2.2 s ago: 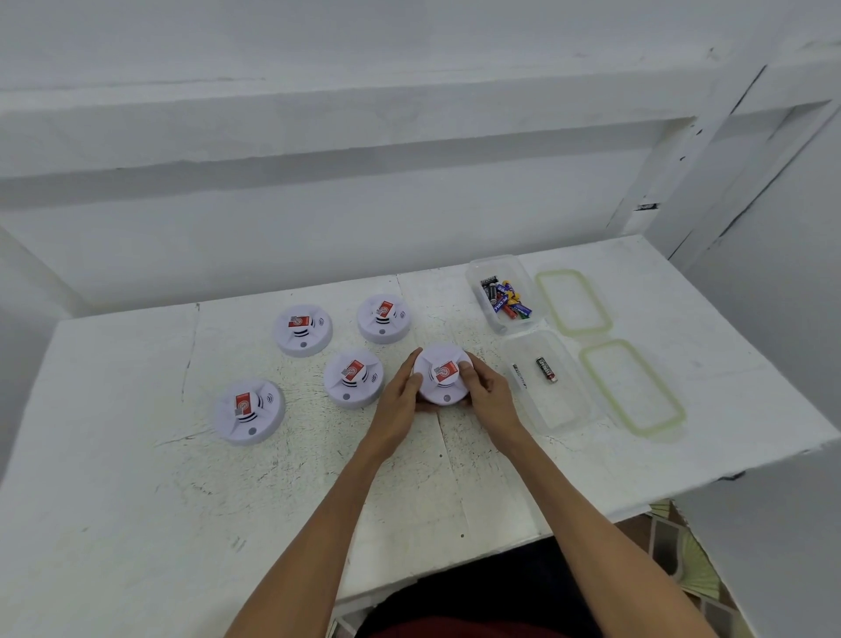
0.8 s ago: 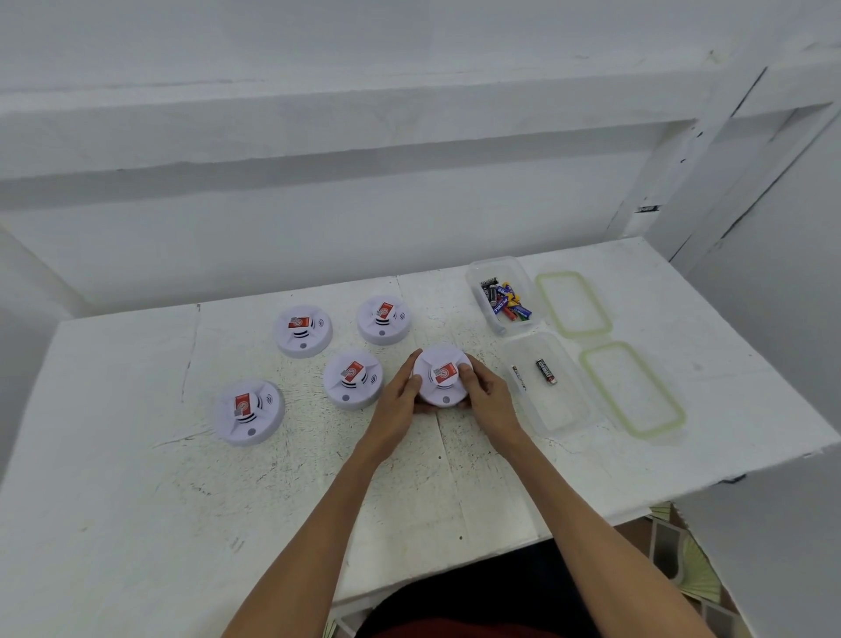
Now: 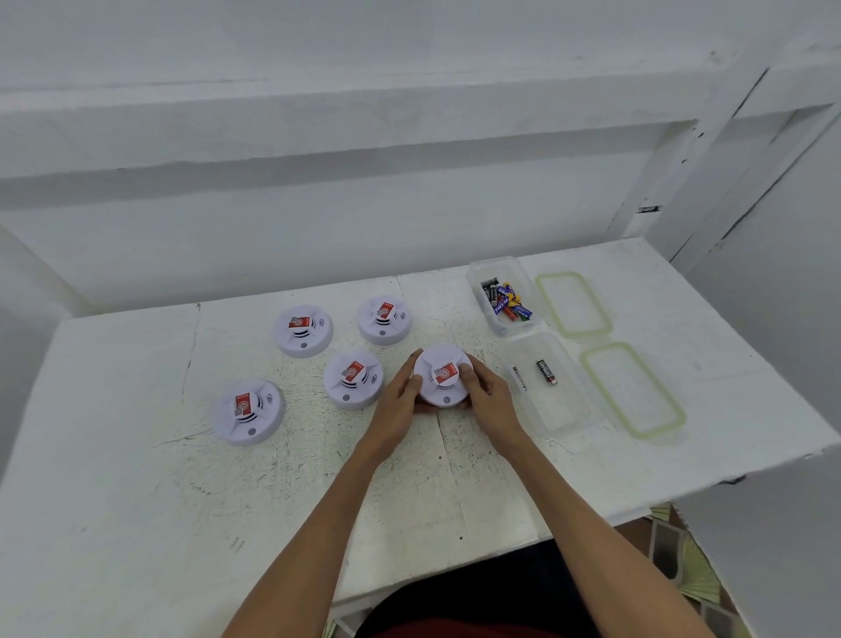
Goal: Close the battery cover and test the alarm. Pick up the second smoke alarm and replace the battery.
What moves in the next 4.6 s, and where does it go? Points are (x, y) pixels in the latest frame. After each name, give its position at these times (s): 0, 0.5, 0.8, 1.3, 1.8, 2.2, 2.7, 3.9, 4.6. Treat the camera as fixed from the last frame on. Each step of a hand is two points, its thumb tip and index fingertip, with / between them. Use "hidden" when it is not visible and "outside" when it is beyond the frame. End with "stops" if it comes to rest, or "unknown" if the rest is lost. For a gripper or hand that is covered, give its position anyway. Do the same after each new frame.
white round smoke alarm: (443, 375) (443, 375) (443, 375) (432, 360) (294, 318) (224, 343) stops
white round smoke alarm: (302, 330) (302, 330) (302, 330) (302, 330) (302, 330) (302, 330) (302, 330) (305, 317) (373, 310)
left hand: (421, 372)/(424, 351) (423, 371)/(426, 351) (423, 371)/(424, 350) (409, 356)/(412, 338) (269, 321)/(270, 304) (195, 358)/(209, 351) (199, 355)/(191, 338) (290, 331)/(270, 299) (361, 288)/(384, 300)
right hand: (461, 365)/(451, 354) (461, 364)/(451, 354) (461, 364)/(452, 353) (449, 347)/(439, 339) (318, 308)/(325, 302) (250, 347)/(253, 339) (265, 335)/(253, 330) (324, 316)/(331, 292) (390, 303)/(378, 291)

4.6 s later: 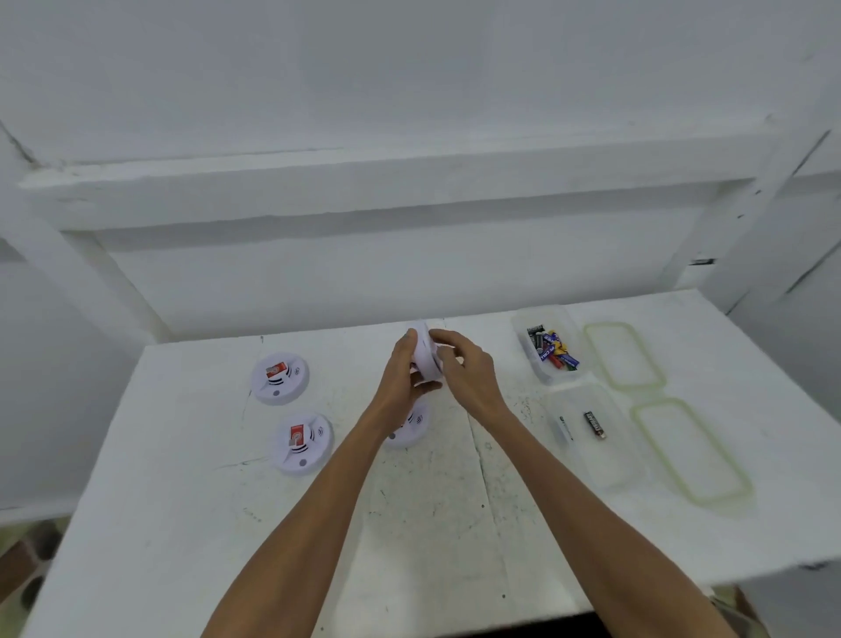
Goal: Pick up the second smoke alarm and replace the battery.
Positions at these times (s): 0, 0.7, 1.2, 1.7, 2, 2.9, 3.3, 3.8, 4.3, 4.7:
white round smoke alarm: (426, 353) (472, 398) (467, 415) (470, 418) (469, 416) (468, 422) (468, 421) (468, 421) (469, 418) (482, 419)
white round battery cover plate: hidden (474, 395) (471, 413) (474, 414) (475, 414) (518, 423) (511, 418) stops
left hand: (416, 331)/(435, 343) (456, 374)/(478, 380) (463, 397)/(475, 397) (456, 394)/(474, 395) (453, 394)/(469, 395) (474, 420)/(463, 403) (473, 420)/(462, 403) (472, 420)/(461, 403) (467, 413)/(459, 397) (474, 414)/(469, 403)
right hand: (443, 347)/(431, 335) (470, 401)/(488, 378) (462, 419)/(482, 403) (464, 425)/(482, 399) (461, 426)/(482, 397) (518, 421)/(530, 408) (511, 429)/(527, 403) (505, 424)/(511, 406) (495, 424)/(496, 417) (507, 413)/(513, 408)

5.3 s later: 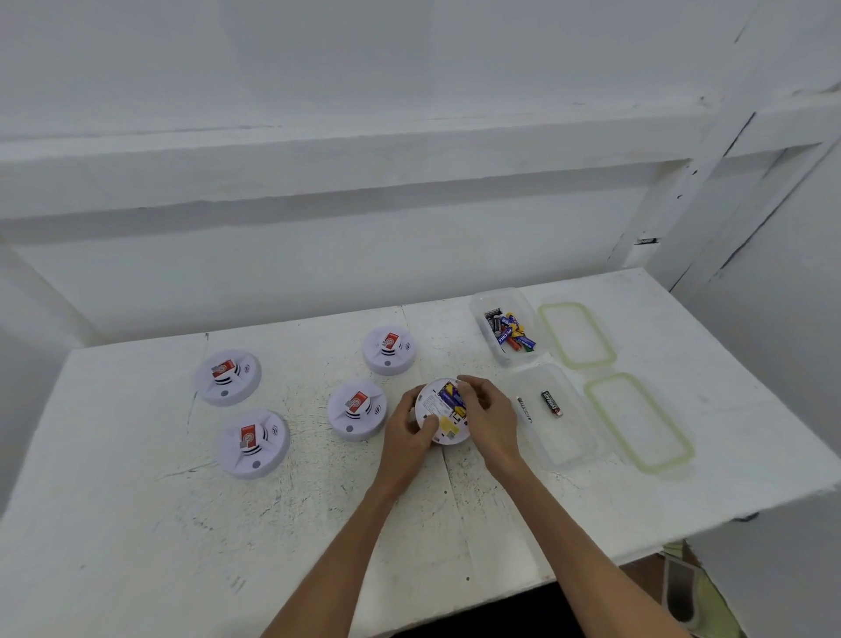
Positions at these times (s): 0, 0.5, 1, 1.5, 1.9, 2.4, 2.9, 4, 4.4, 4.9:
blue and yellow battery: (457, 397) (445, 392) (442, 392) (439, 393) (436, 393) (458, 374) (530, 392) (524, 406) stops
right hand: (465, 384)/(459, 379) (448, 390)/(446, 373) (424, 398)/(433, 382) (422, 386)/(426, 379) (425, 394)/(424, 379) (453, 373)/(451, 363) (531, 397)/(529, 386) (462, 389)/(455, 393) (460, 388)/(454, 397) (449, 381)/(447, 397)

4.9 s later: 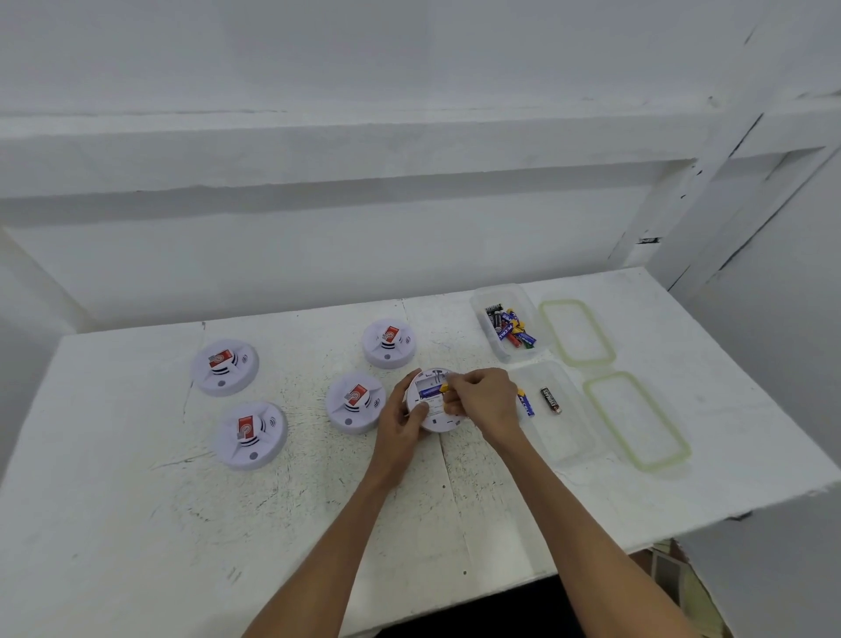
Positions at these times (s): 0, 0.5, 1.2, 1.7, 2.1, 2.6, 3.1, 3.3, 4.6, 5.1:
blue and yellow battery: (435, 391) (435, 394) (446, 387) (541, 388) (534, 404) stops
right hand: (450, 376)/(448, 392) (445, 379)/(448, 395) (455, 372)/(457, 383) (549, 388)/(555, 393) (549, 418)/(541, 416) (543, 365)/(537, 368) (516, 337)/(505, 325) (515, 339)/(508, 330) (476, 321)/(487, 333) (421, 370)/(432, 370)

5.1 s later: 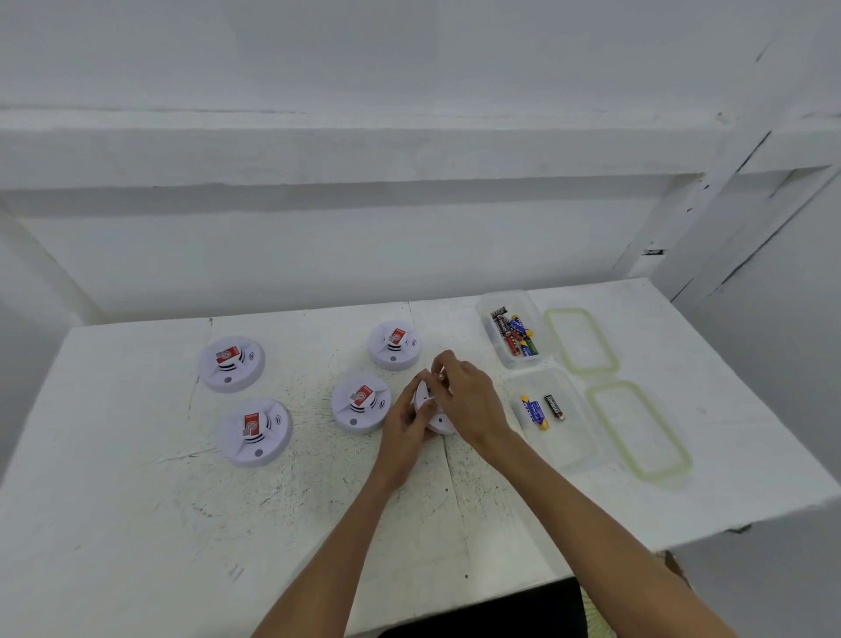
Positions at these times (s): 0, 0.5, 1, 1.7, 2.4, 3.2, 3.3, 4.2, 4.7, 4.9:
right hand: (428, 373)/(439, 373) (433, 378)/(441, 378) (435, 391)/(433, 383) (433, 392)/(431, 386) (428, 384)/(441, 369) (478, 356)/(468, 350) (495, 346)/(484, 340) (519, 347)/(523, 354) (517, 337)/(524, 338) (522, 328)/(528, 331)

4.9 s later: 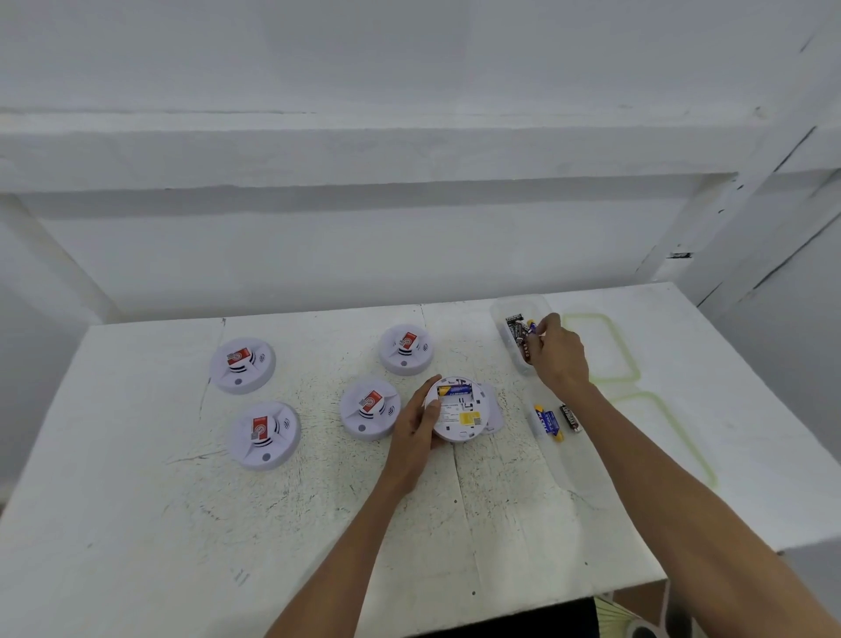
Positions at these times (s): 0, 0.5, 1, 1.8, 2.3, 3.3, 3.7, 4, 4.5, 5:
white round smoke alarm: (457, 409) (458, 410) (456, 413) (451, 411) (449, 413) (441, 404) (437, 402) (439, 405) (440, 406) (445, 412)
white round battery cover plate: (482, 410) (482, 410) (482, 410) hidden hidden (484, 415) (481, 411) (442, 402) (443, 402) (448, 409)
blue and yellow battery: (455, 389) (455, 391) (454, 392) (448, 391) (449, 392) (434, 386) (429, 386) hidden hidden hidden
blue and yellow battery: (535, 330) (541, 327) (509, 350) (460, 399) (452, 401) (437, 394) (433, 393) hidden hidden hidden
left hand: (436, 402)/(439, 379) (437, 404)/(440, 381) (436, 406)/(439, 382) (430, 404)/(431, 381) (429, 407)/(433, 384) (423, 406)/(417, 379) (420, 404)/(412, 379) (417, 402)/(411, 381) (421, 402)/(411, 378) (425, 404)/(424, 387)
right hand: (538, 335)/(544, 338) (545, 330)/(540, 327) (501, 351)/(499, 345) (469, 383)/(479, 388) (458, 407)/(462, 402) (464, 429)/(490, 406) (465, 419)/(502, 391) (433, 421)/(461, 378) (436, 423)/(459, 387) (437, 440)/(467, 403)

